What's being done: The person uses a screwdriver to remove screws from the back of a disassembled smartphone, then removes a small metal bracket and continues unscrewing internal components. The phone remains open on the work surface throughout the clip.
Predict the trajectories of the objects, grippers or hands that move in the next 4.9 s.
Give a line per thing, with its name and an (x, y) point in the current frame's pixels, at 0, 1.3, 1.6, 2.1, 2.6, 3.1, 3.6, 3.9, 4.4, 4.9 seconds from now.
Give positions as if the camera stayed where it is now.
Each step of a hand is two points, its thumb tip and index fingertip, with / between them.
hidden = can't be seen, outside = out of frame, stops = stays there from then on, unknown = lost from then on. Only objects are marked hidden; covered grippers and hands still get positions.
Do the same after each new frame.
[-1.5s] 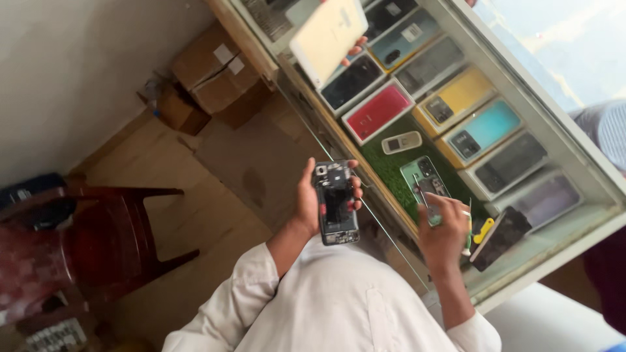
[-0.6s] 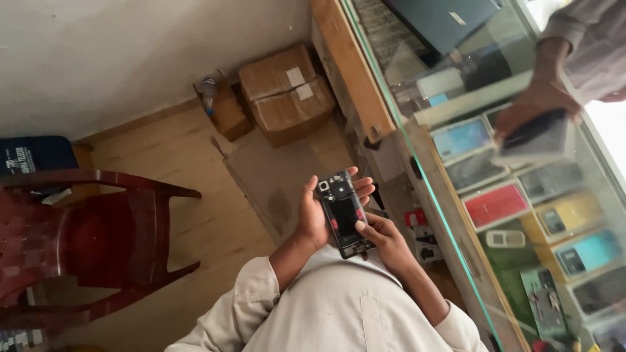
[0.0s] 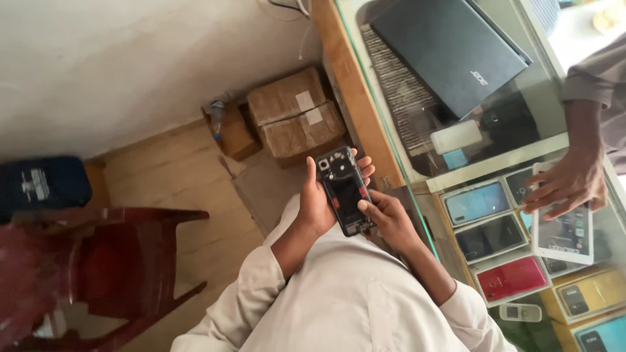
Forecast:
black smartphone with exposed internals: (345, 192) (415, 86) (415, 83) (412, 66) (410, 74) (425, 119) (481, 263) (529, 313) outside outside
left hand: (306, 157)/(354, 152) outside outside outside outside outside (515, 223)/(536, 271) (568, 273)/(588, 332) outside outside
right hand: (361, 203)/(352, 207) (417, 91)/(412, 95) (416, 86)/(410, 92) (414, 69)/(404, 76) (412, 79)/(407, 85) (427, 131)/(417, 132) (480, 283)/(459, 270) (538, 349)/(493, 323) outside outside

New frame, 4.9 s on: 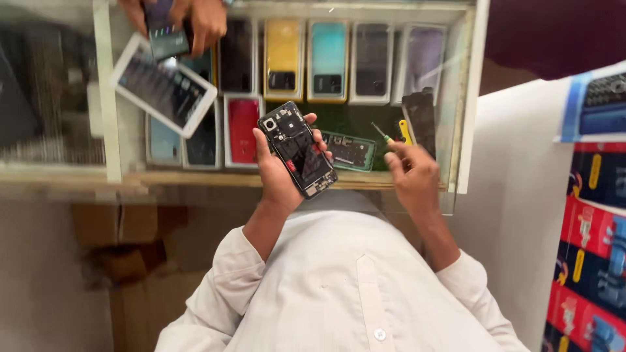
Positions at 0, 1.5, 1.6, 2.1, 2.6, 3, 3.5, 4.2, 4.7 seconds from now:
black smartphone with exposed internals: (297, 150) (272, 178) (276, 178) (301, 182) (318, 181) (320, 182) (317, 184) (315, 179) (329, 162)
green and yellow screwdriver: (394, 146) (346, 155) (347, 155) (363, 152) (378, 148) (379, 150) (376, 151) (378, 155) (380, 149)
left hand: (252, 127)/(311, 117) (242, 138)/(295, 139) (247, 144)/(299, 142) (275, 152)/(320, 142) (306, 151)/(337, 141) (311, 150)/(338, 145) (307, 150)/(338, 145) (301, 140)/(335, 145) (351, 167)/(329, 138)
right hand: (390, 156)/(393, 144) (339, 157)/(339, 151) (341, 157)/(340, 151) (361, 150)/(360, 152) (373, 154)/(379, 138) (377, 146)/(371, 143) (371, 153)/(372, 144) (368, 160)/(375, 148) (374, 149)/(378, 143)

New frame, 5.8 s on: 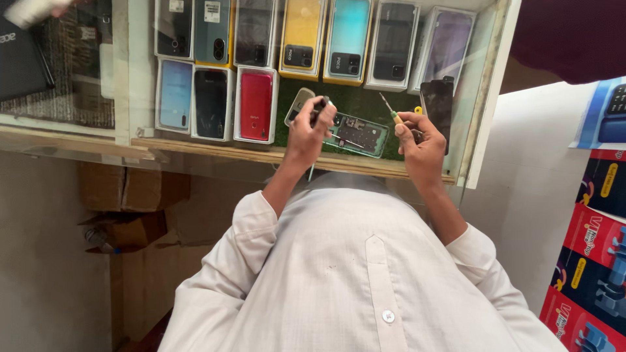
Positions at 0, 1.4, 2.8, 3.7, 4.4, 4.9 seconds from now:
black smartphone with exposed internals: (315, 132) (311, 156) (320, 160) (321, 157) (321, 152) (323, 142)
green and yellow screwdriver: (399, 121) (358, 129) (373, 129) (372, 133) (382, 138) (394, 143)
left hand: (332, 108)/(329, 103) (291, 105)/(336, 105) (319, 111)/(345, 117) (320, 111)/(346, 118) (313, 105)/(343, 118) (309, 94)/(348, 116)
right hand: (397, 125)/(398, 115) (354, 128)/(355, 122) (369, 130)/(370, 116) (367, 131)/(369, 125) (374, 142)/(382, 132) (389, 141)/(393, 139)

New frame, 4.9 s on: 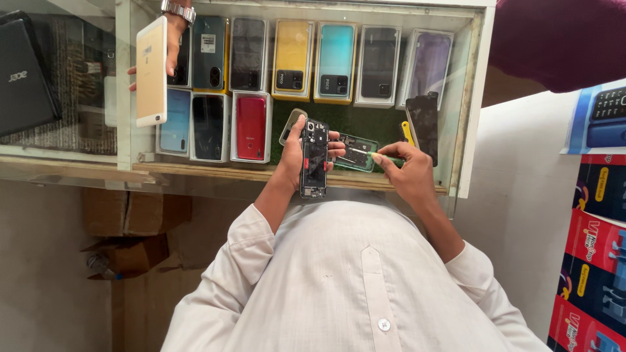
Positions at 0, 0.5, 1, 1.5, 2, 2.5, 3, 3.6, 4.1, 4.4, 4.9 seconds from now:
black smartphone with exposed internals: (314, 159) (317, 161) (315, 165) (315, 169) (315, 171) (314, 171) (311, 169) (311, 168) (308, 164) (306, 157) (317, 145)
green and yellow screwdriver: (381, 157) (357, 135) (351, 133) (360, 136) (362, 136) (361, 137) (360, 137) (357, 137) (363, 143) (368, 135) (354, 135)
left hand: (298, 115)/(337, 134) (304, 116)/(342, 137) (308, 119)/(337, 141) (317, 123)/(333, 148) (316, 124)/(335, 150) (317, 123)/(335, 149) (313, 123)/(331, 150) (314, 123)/(332, 150) (304, 119)/(327, 145) (330, 140)/(318, 137) (337, 145)/(312, 127)
right hand: (376, 156)/(380, 153) (352, 134)/(355, 128) (348, 130)/(350, 128) (353, 134)/(360, 137) (360, 129)/(357, 123) (350, 138)/(356, 125) (350, 141)/(357, 122) (354, 136)/(352, 134) (354, 147)/(360, 137) (362, 136)/(364, 130) (350, 138)/(349, 127)

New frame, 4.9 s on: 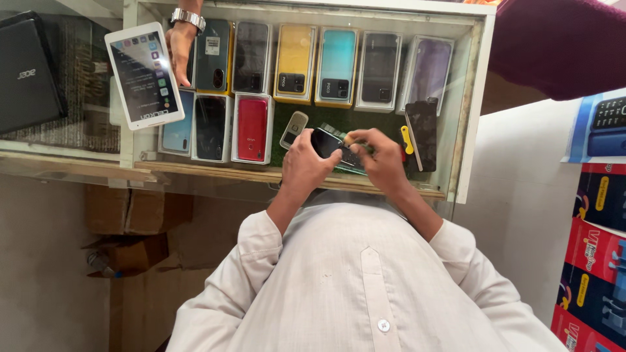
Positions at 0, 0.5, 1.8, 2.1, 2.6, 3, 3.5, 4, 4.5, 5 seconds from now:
black smartphone with exposed internals: (320, 152) (309, 169) (314, 172) (314, 171) (314, 171) (313, 170) (312, 170) (311, 167) (309, 157) (319, 162)
green and yellow screwdriver: (356, 143) (362, 149) (356, 145) (362, 145) (363, 144) (361, 145) (363, 145) (368, 148) (384, 143) (368, 151)
left hand: (339, 152)/(315, 133) (304, 129)/(345, 149) (316, 133)/(341, 152) (317, 131)/(342, 152) (315, 134)/(343, 152) (315, 136)/(341, 151) (315, 137)/(339, 152) (312, 135)/(329, 148) (298, 122)/(341, 129) (297, 125)/(349, 123)
right hand: (352, 146)/(351, 135) (357, 155)/(361, 145) (355, 142)/(355, 139) (354, 146)/(358, 135) (355, 149)/(362, 125) (353, 146)/(357, 131) (353, 149)/(359, 135) (360, 153)/(364, 145) (385, 140)/(383, 139) (365, 152)/(369, 144)

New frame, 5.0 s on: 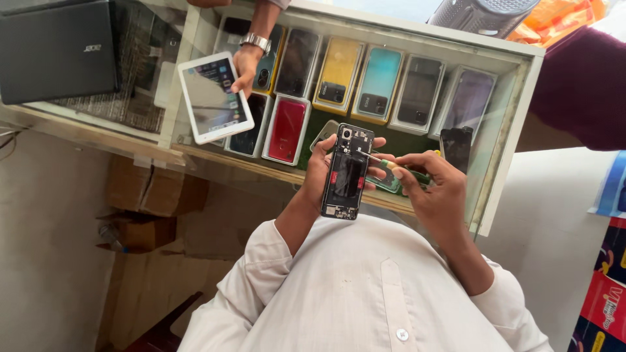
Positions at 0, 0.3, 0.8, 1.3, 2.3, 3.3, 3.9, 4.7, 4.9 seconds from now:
black smartphone with exposed internals: (347, 171) (340, 181) (325, 193) (322, 198) (337, 197) (302, 188) (316, 206) (319, 214) (334, 216)
green and yellow screwdriver: (398, 168) (404, 173) (389, 179) (393, 177) (423, 153) stops
metal tweezers: (441, 149) (441, 149) (441, 149) (441, 149) (441, 149) (441, 149) (454, 177) (473, 217) (494, 200)
left hand: (332, 132)/(382, 139) (322, 144)/(372, 145) (295, 155)/(347, 152) (287, 164)/(343, 155) (292, 159)/(358, 149) (252, 149)/(317, 141) (286, 152)/(344, 163) (290, 147)/(351, 166) (311, 142)/(374, 168)
right hand: (397, 169)/(401, 161) (402, 172)/(404, 165) (387, 179)/(391, 172) (392, 176)/(393, 170) (424, 162)/(429, 144) (434, 191)/(439, 189) (441, 153)/(447, 157) (483, 221)/(482, 184) (484, 206)/(484, 192)

